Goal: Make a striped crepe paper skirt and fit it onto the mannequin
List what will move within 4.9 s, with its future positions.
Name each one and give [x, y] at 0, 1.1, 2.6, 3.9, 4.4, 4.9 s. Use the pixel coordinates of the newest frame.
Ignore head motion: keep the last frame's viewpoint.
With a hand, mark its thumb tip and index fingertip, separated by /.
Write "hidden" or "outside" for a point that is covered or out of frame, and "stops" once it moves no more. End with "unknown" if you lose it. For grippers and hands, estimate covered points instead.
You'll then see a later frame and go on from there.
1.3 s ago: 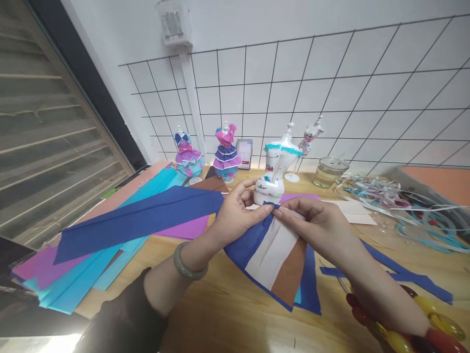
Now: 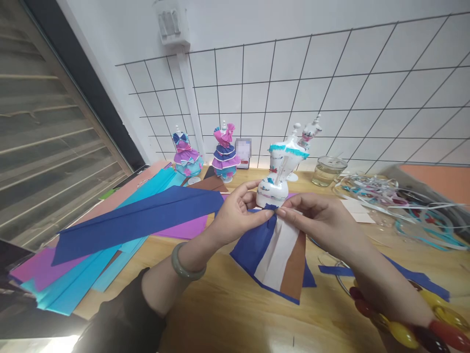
white mini mannequin with turquoise trim: [278, 181] [269, 182] [271, 181] [279, 187] [285, 191] [287, 189]
striped crepe paper skirt: [275, 251] [272, 250] [270, 253] [267, 252] [265, 253] [263, 253]
left hand: [275, 215]/[266, 184] [271, 208]/[265, 182] [271, 213]/[265, 184] [275, 222]/[273, 186] [267, 201]/[277, 191] [272, 203]/[280, 189]
right hand: [279, 210]/[281, 216] [276, 209]/[276, 217] [277, 217]/[272, 219] [276, 218]/[285, 221] [280, 226]/[270, 202] [279, 219]/[272, 202]

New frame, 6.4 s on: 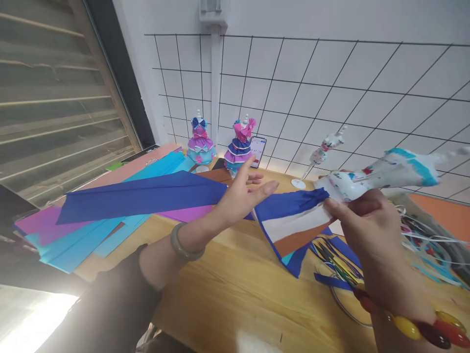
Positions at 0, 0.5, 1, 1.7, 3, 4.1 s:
white mini mannequin with turquoise trim: [367, 179] [394, 180] [389, 182] [314, 189] [303, 194] [304, 194]
striped crepe paper skirt: [292, 224] [305, 211] [303, 214] [272, 242] [267, 246] [273, 244]
left hand: [275, 183]/[255, 155] [272, 185]/[250, 167] [279, 193]/[260, 170] [294, 212]/[288, 187] [293, 217]/[284, 194] [290, 219]/[286, 193]
right hand: [323, 198]/[349, 204] [338, 189]/[359, 195] [341, 189]/[356, 197] [302, 210]/[303, 190] [290, 216]/[288, 196] [311, 202]/[290, 191]

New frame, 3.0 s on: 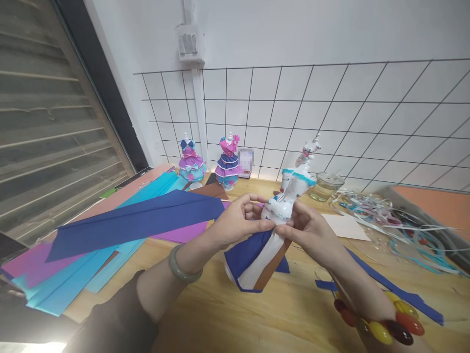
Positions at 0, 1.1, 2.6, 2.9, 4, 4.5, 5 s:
white mini mannequin with turquoise trim: [284, 202] [285, 201] [278, 192] [278, 192] [280, 191] [281, 196] [280, 194]
striped crepe paper skirt: [257, 257] [262, 255] [270, 258] stops
left hand: [276, 225]/[268, 204] [275, 228]/[271, 202] [274, 223]/[271, 197] stops
right hand: [275, 225]/[271, 205] [290, 209]/[273, 201] [283, 225]/[276, 225] [282, 227]/[276, 227] [279, 227]/[278, 227] [279, 224]/[279, 236] [282, 225]/[280, 232]

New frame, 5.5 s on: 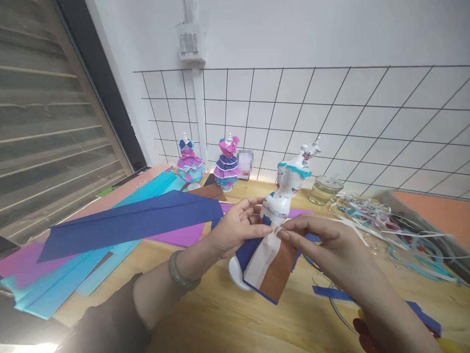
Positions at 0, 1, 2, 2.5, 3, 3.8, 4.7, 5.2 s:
white mini mannequin with turquoise trim: [281, 200] [278, 203] [277, 204] [280, 206] [282, 209] [274, 209] [273, 205] [277, 206]
striped crepe paper skirt: [268, 263] [267, 266] [266, 269] [275, 276] [269, 274] [289, 282] [279, 277] [286, 282]
left hand: [274, 231]/[271, 202] [281, 238]/[276, 210] [275, 237]/[279, 212] [276, 241]/[280, 213] [278, 243]/[285, 219] [278, 238]/[274, 210] [269, 229]/[274, 208] [273, 231]/[283, 211]
right hand: [283, 233]/[281, 237] [280, 229]/[284, 233] [282, 239]/[280, 249] [280, 237]/[283, 245] [281, 240]/[285, 245] [280, 239]/[279, 241] [276, 236]/[278, 238] [277, 235]/[283, 244]

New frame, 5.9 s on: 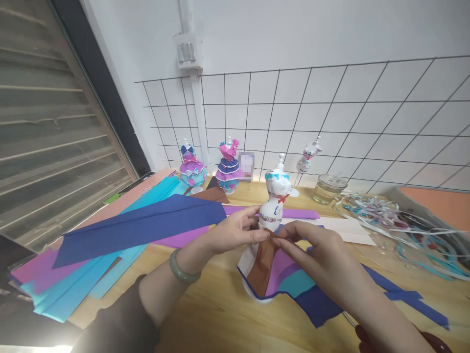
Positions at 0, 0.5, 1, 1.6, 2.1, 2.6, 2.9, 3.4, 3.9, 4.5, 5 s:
striped crepe paper skirt: [283, 275] [289, 279] [282, 279] [282, 276] [283, 277] [276, 278] [269, 271] [287, 283] [282, 278] [278, 275] [277, 275]
left hand: [272, 236]/[280, 214] [272, 237]/[281, 215] [273, 241]/[285, 216] [273, 240]/[282, 210] [272, 243]/[284, 215] [277, 240]/[285, 228] [275, 231]/[284, 208] [273, 230]/[274, 198] stops
right hand: [279, 239]/[278, 244] [280, 235]/[273, 239] [278, 241]/[269, 243] [279, 236]/[279, 242] [277, 238]/[282, 245] [278, 237]/[281, 242] [279, 235]/[276, 236] [277, 236]/[272, 239] [280, 237]/[271, 235] [278, 239]/[275, 243] [276, 236]/[275, 243]

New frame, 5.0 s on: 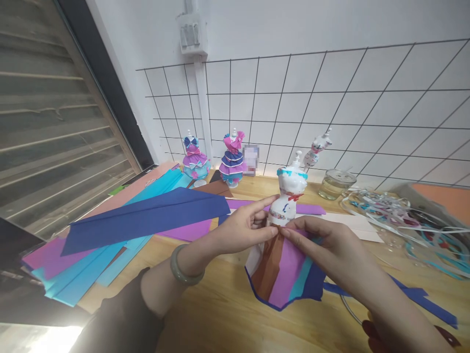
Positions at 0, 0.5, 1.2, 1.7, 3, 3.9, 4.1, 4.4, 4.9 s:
white mini mannequin with turquoise trim: [285, 204] [285, 203] [281, 201] [283, 202] [278, 201] stops
left hand: [282, 233]/[283, 195] [285, 233]/[285, 195] [281, 227]/[280, 194] [283, 232]/[282, 195] [283, 225]/[279, 201] [279, 220]/[278, 200] [278, 220]/[278, 201] [281, 222]/[281, 200] [276, 215]/[281, 198]

